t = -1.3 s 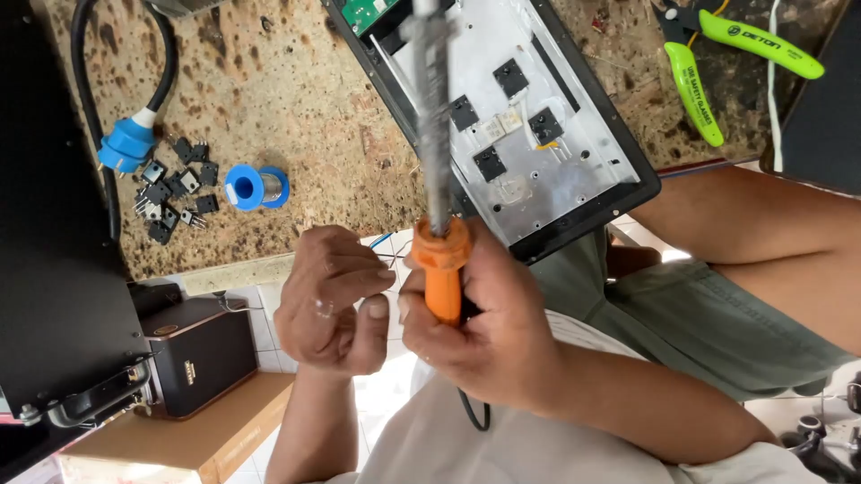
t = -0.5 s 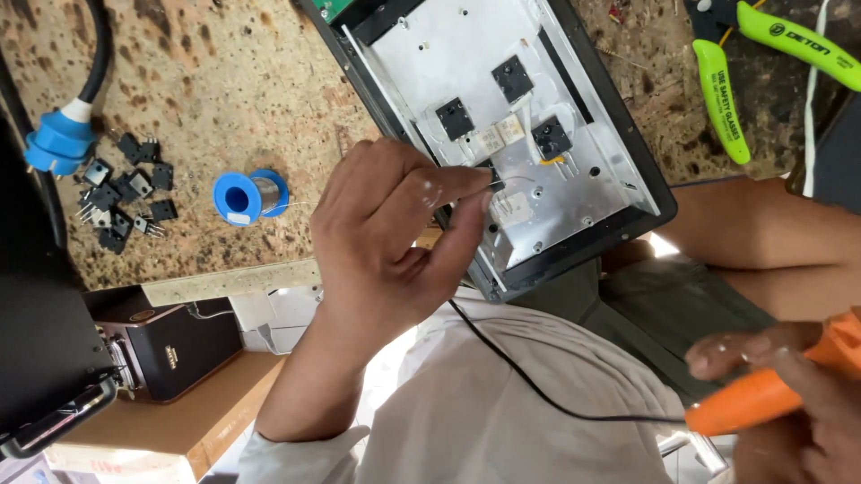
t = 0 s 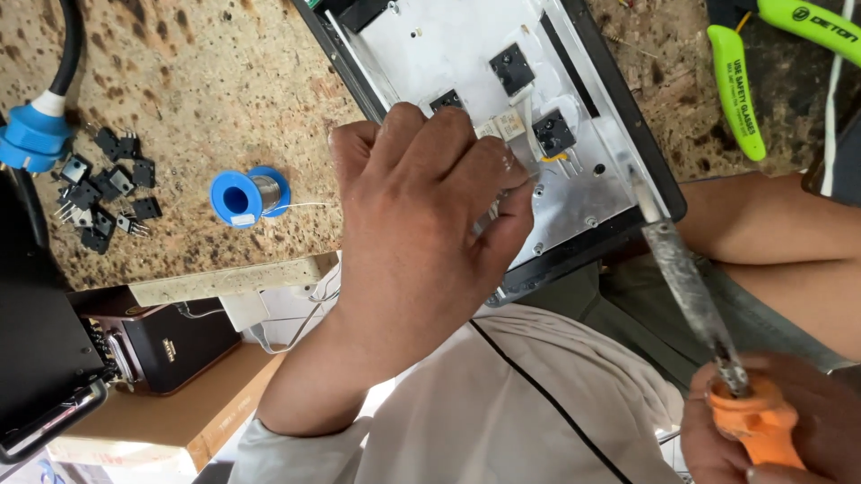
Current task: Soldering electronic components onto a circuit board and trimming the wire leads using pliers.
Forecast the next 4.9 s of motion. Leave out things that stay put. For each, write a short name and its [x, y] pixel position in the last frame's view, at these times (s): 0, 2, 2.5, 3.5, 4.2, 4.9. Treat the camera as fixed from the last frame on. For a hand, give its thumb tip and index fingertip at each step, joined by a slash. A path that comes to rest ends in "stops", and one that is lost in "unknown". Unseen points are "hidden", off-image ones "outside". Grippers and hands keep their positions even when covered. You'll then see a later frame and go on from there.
orange-handled soldering iron: [737, 390] [702, 333] [699, 331] [713, 422] [542, 376] [490, 304]
left hand: [519, 169]/[493, 188] [513, 169]/[505, 198] [509, 173]/[510, 196] [322, 231]/[315, 265] [323, 189]/[319, 217] [309, 191]/[315, 193]
right hand: [730, 396]/[730, 419] [713, 417]/[758, 431] [705, 402]/[767, 457] [682, 365]/[680, 463] [555, 425]/[560, 441] [504, 355]/[473, 330]

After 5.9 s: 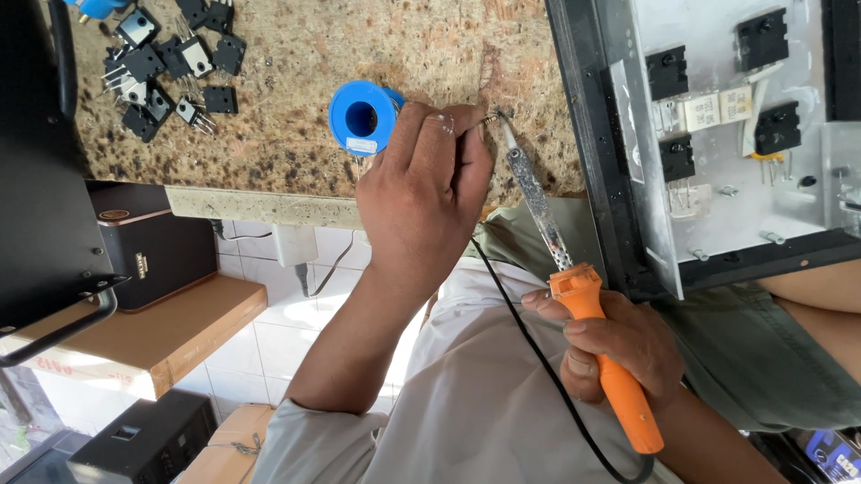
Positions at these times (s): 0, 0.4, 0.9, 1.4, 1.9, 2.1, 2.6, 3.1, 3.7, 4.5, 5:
orange-handled soldering iron: [570, 276] [571, 275] [571, 274] [572, 274] [599, 310] [618, 338] [689, 398] [824, 450] outside [789, 383] [779, 379]
left hand: [465, 124]/[468, 134] [468, 123]/[471, 137] [471, 124]/[474, 138] [468, 132]/[477, 121] [458, 157]/[451, 149] [476, 152]/[468, 150] [492, 155]/[454, 177] [519, 162]/[518, 160] outside [838, 167]/outside outside
right hand: [581, 330]/[577, 327] [594, 326]/[578, 327] [591, 327]/[581, 329] [589, 327]/[582, 328] [609, 371]/[563, 339] [629, 400]/[583, 361] [702, 465]/[648, 418] outside/[756, 465] outside/[834, 468] [800, 438]/[752, 387] [790, 432]/[744, 382]

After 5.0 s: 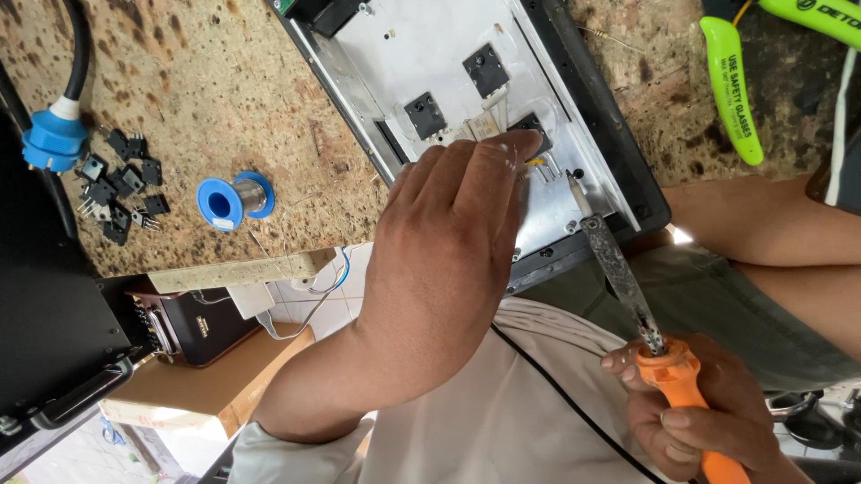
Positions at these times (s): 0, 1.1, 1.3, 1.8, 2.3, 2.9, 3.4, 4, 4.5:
orange-handled soldering iron: [659, 352] [648, 339] [644, 337] [650, 337] [643, 334] [645, 334] [644, 333] [678, 382] [700, 385]
left hand: [515, 176]/[523, 157] [509, 179]/[524, 139] [506, 178]/[524, 138] [506, 174]/[524, 138] [501, 176]/[526, 136] [499, 173]/[528, 134] [506, 167]/[528, 134] [509, 174]/[529, 130] [513, 176]/[533, 126]
right hand: [669, 405]/[630, 360] [666, 394]/[616, 356] [664, 392]/[616, 355] [668, 389]/[619, 350] [662, 391]/[613, 353] [662, 388]/[619, 355] [660, 395]/[621, 365] [688, 436]/[639, 386] [707, 436]/[652, 388]

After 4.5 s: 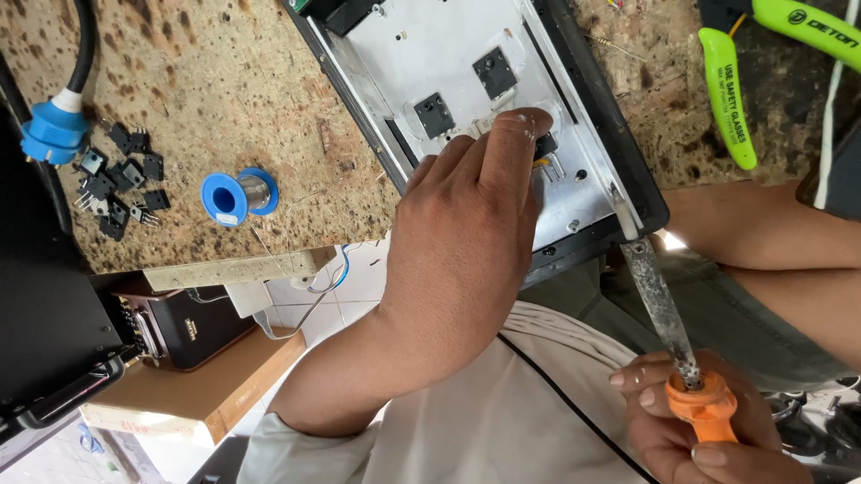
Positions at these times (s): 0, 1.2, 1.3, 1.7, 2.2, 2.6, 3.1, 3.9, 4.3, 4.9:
orange-handled soldering iron: [694, 384] [729, 406] [710, 396] [362, 317] [12, 53] [121, 9] [145, 17] stops
left hand: [518, 180]/[539, 132] [481, 293]/[478, 287] [466, 414]/[462, 402] [357, 475]/[390, 406] [26, 180]/[61, 166] [119, 89]/[139, 94] [461, 234]/[450, 183] [368, 287]/[364, 264] [378, 282]/[380, 260] [427, 378]/[416, 334]
right hand: [700, 434]/[647, 389] outside/[717, 455] [658, 471]/[678, 423] [369, 472]/[332, 442] outside [551, 454]/[526, 432] [679, 334]/[669, 313] [625, 29]/[641, 16] [675, 54]/[654, 25] [713, 321]/[704, 278]

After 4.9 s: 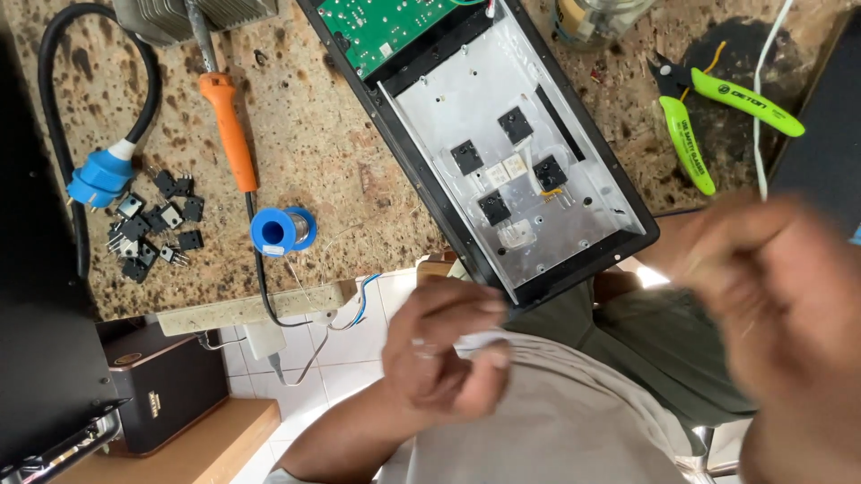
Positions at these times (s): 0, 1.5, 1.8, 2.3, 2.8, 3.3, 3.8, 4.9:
green-handled cutting pliers: [704, 105] [713, 362] [628, 395] [619, 391] [613, 385] [568, 386] [496, 368] [717, 100]
small resistor with wire leads: [700, 262] [543, 363] [564, 365] [569, 373] [565, 369] [519, 377] [445, 366] hidden
left hand: [503, 345]/[490, 310] [539, 377]/[549, 346] [551, 385]/[564, 364] [555, 390]/[563, 373] [551, 384]/[554, 371] [508, 391]/[516, 375] [439, 372]/[443, 362] [368, 243]/[388, 246]
right hand: [716, 279]/[700, 256] [669, 376]/[654, 304] [611, 393]/[581, 350] [611, 389]/[583, 355] [617, 380]/[575, 356] [571, 391]/[535, 367] [474, 383]/[456, 362] [687, 138]/[677, 78]

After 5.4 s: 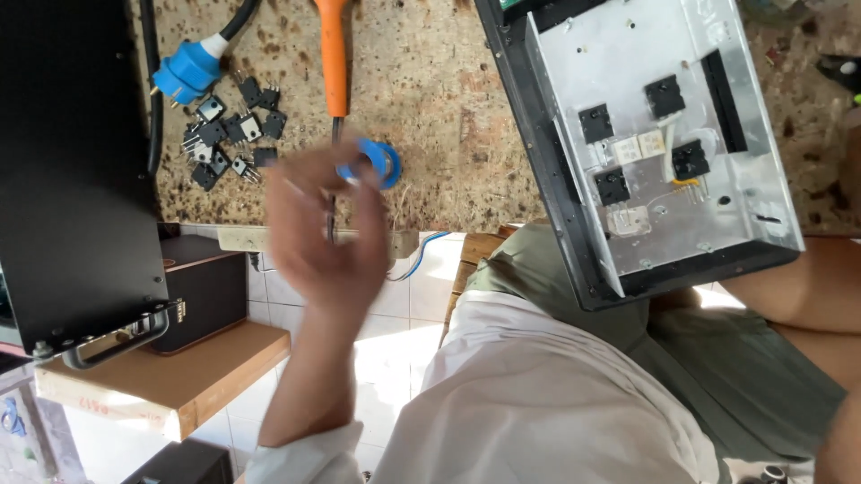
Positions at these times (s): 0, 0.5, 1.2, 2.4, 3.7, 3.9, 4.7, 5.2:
orange-handled soldering iron: [331, 16] outside [358, 311] [821, 427] [585, 332] [582, 331] [579, 330] [575, 331]
left hand: [366, 165]/[363, 168] [348, 38]/[316, 50] [379, 342]/[381, 356] [441, 190]/[429, 220] [472, 215]/[453, 251] [471, 215]/[453, 249] [469, 213]/[455, 247] [476, 211]/[460, 244]

